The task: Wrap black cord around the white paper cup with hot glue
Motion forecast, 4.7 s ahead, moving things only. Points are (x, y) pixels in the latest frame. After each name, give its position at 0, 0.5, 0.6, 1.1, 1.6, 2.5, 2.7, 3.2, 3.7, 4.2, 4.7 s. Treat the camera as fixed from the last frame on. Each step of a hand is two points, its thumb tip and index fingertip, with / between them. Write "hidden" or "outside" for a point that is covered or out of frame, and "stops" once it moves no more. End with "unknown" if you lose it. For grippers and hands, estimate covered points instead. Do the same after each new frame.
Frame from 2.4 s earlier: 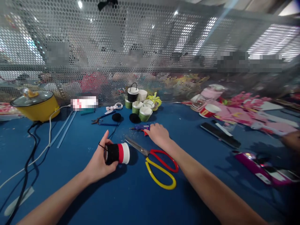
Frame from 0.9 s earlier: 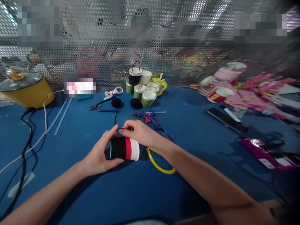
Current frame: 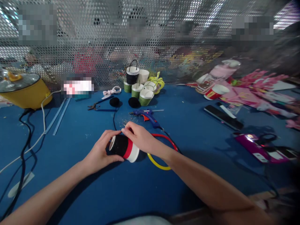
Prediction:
white paper cup with red band and black wrapping: (124, 148) (125, 148) (124, 149) (118, 146) (118, 146) (121, 146) (121, 143) (118, 138) (117, 137) stops
blue hot glue gun: (148, 115) (148, 115) (148, 115) (148, 115) (148, 115) (146, 114) (145, 113) (146, 120) (146, 132) (144, 136) (143, 135)
black cord: (116, 128) (117, 128) (117, 128) (115, 129) (115, 129) (104, 133) (105, 130) (103, 128) stops
left hand: (124, 157)/(122, 132) (122, 157)/(121, 138) (123, 160)/(120, 138) (121, 150)/(118, 137) (121, 150)/(118, 138) (121, 151)/(108, 119) (121, 147)/(110, 116) (118, 143)/(108, 115) stops
right hand: (122, 129)/(127, 133) (123, 130)/(127, 136) (123, 130)/(127, 137) (119, 135)/(121, 138) (117, 136)/(120, 139) (150, 121)/(151, 121) (149, 121)/(149, 117) (142, 130)/(142, 128) (145, 140)/(143, 138) (144, 142)/(143, 144) (146, 141)/(142, 142)

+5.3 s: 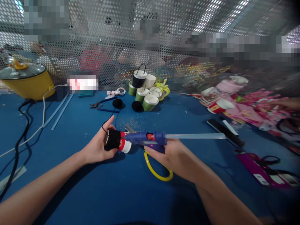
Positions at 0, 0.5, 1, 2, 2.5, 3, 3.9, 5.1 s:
white paper cup with red band and black wrapping: (118, 141) (119, 142) (118, 139) (118, 139) (119, 141) (119, 141) (120, 145) (125, 147)
blue hot glue gun: (149, 139) (147, 133) (147, 138) (147, 138) (145, 132) (149, 116) (151, 121) (151, 121)
black cord: (104, 128) (105, 129) (103, 127) (103, 127) (105, 128) (105, 127) (113, 124) (121, 124)
left hand: (116, 148)/(114, 116) (117, 149)/(117, 118) (117, 146)/(112, 114) (117, 145)/(111, 114) (118, 149)/(116, 117) (117, 147)/(116, 116) (120, 150)/(118, 118) (119, 153)/(121, 126)
right hand: (147, 146)/(144, 146) (144, 139)/(140, 140) (145, 145)/(146, 146) (148, 145)/(143, 142) (142, 138)/(140, 139) (148, 119)/(153, 124) (116, 133)/(119, 137) (123, 128)/(126, 133)

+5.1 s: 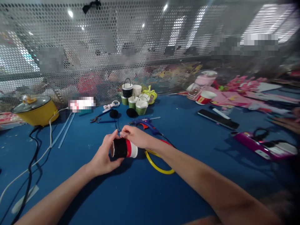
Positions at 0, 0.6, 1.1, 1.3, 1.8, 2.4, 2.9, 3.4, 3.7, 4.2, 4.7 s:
white paper cup with red band and black wrapping: (125, 148) (125, 150) (124, 152) (125, 152) (125, 152) (125, 154) (127, 158) (124, 153) (121, 153) (119, 152) (118, 152)
blue hot glue gun: (146, 124) (146, 124) (146, 124) (146, 124) (146, 124) (146, 124) (145, 124) (144, 123) (145, 118) (147, 145) (148, 149)
black cord: (118, 129) (120, 132) (121, 132) (121, 132) (121, 132) (119, 132) (110, 135) (108, 140) (104, 142) stops
left hand: (121, 156)/(116, 129) (127, 161)/(118, 129) (124, 153)/(119, 130) (124, 154)/(119, 130) (125, 155)/(119, 131) (124, 154)/(120, 135) (127, 161)/(118, 128) (125, 155)/(113, 126) (122, 155)/(108, 127) stops
right hand: (120, 133)/(124, 136) (124, 135)/(128, 139) (124, 137)/(127, 141) (124, 137)/(127, 141) (124, 137)/(127, 142) (120, 137)/(123, 139) (111, 114)/(114, 118) (146, 130)/(146, 126) (146, 127)/(147, 127) (143, 152)/(145, 156) (145, 156)/(145, 157)

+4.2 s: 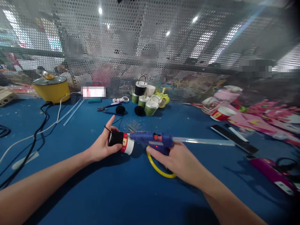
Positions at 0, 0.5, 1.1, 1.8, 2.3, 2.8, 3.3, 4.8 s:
blue hot glue gun: (154, 140) (152, 144) (151, 147) (154, 142) (155, 141) (155, 146) (152, 149) (154, 141)
left hand: (121, 144)/(114, 116) (122, 144)/(115, 116) (122, 145)/(116, 116) (121, 150)/(120, 118) (122, 152)/(122, 119) (121, 150)/(119, 117) (122, 148)/(116, 117) (122, 150)/(119, 117)
right hand: (148, 146)/(148, 151) (148, 150)/(147, 153) (147, 152)/(148, 155) (148, 149)/(149, 153) (148, 147)/(149, 152) (150, 153)/(149, 155) (149, 155)/(145, 153) (148, 147)/(156, 160)

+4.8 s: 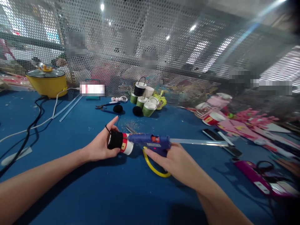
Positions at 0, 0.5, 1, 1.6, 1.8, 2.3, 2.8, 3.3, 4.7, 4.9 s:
white paper cup with red band and black wrapping: (120, 142) (120, 141) (120, 143) (123, 148) (124, 149) (125, 151) (127, 151) (125, 147) (122, 146) (124, 148)
blue hot glue gun: (153, 141) (153, 119) (154, 129) stops
black cord: (107, 128) (107, 128) (108, 129) (125, 127) (126, 127) (124, 130) (123, 127) (122, 127) (124, 127) (125, 123)
left hand: (120, 149)/(119, 116) (119, 147)/(117, 115) (121, 148)/(118, 115) (123, 154)/(122, 121) (122, 156)/(123, 122) (121, 159)/(126, 126) (121, 159)/(129, 130) (127, 153)/(125, 133) (123, 150)/(124, 138) (124, 153)/(124, 139)
right hand: (146, 147)/(153, 160) (150, 122)/(153, 131) (114, 133)/(116, 134) (126, 130)/(131, 134) (127, 130)/(132, 136) (125, 133)/(128, 138) (126, 131)/(129, 139) (127, 131)/(130, 137) (125, 133)/(128, 138) (124, 126)/(127, 130)

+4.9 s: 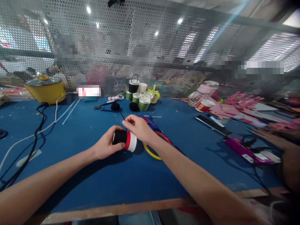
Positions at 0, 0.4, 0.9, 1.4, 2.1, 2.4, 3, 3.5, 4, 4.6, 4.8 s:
white paper cup with red band and black wrapping: (125, 139) (129, 149) (125, 138) (123, 137) (121, 135) (121, 135) (121, 136) (122, 137) stops
blue hot glue gun: (149, 119) (147, 119) (146, 118) (154, 115) (149, 137) (148, 139) (149, 139) (152, 137) (153, 132) stops
black cord: (123, 117) (113, 129) (109, 131) (108, 129) (106, 127) (106, 127) (107, 127) stops
left hand: (125, 143)/(124, 132) (127, 154)/(129, 128) (125, 144)/(116, 115) (123, 142)/(117, 114) (121, 139)/(114, 114) (122, 139)/(114, 114) (122, 141)/(115, 114) (121, 143)/(118, 115) (121, 145)/(121, 115) stops
right hand: (122, 120)/(126, 124) (108, 113)/(109, 115) (145, 119)/(146, 116) (147, 124)/(148, 126) (146, 142)/(146, 144) (145, 142)/(150, 146) (145, 142)/(150, 148) (148, 142)/(146, 143) (149, 140)/(148, 142) (148, 137)/(150, 142) (148, 137)/(148, 141)

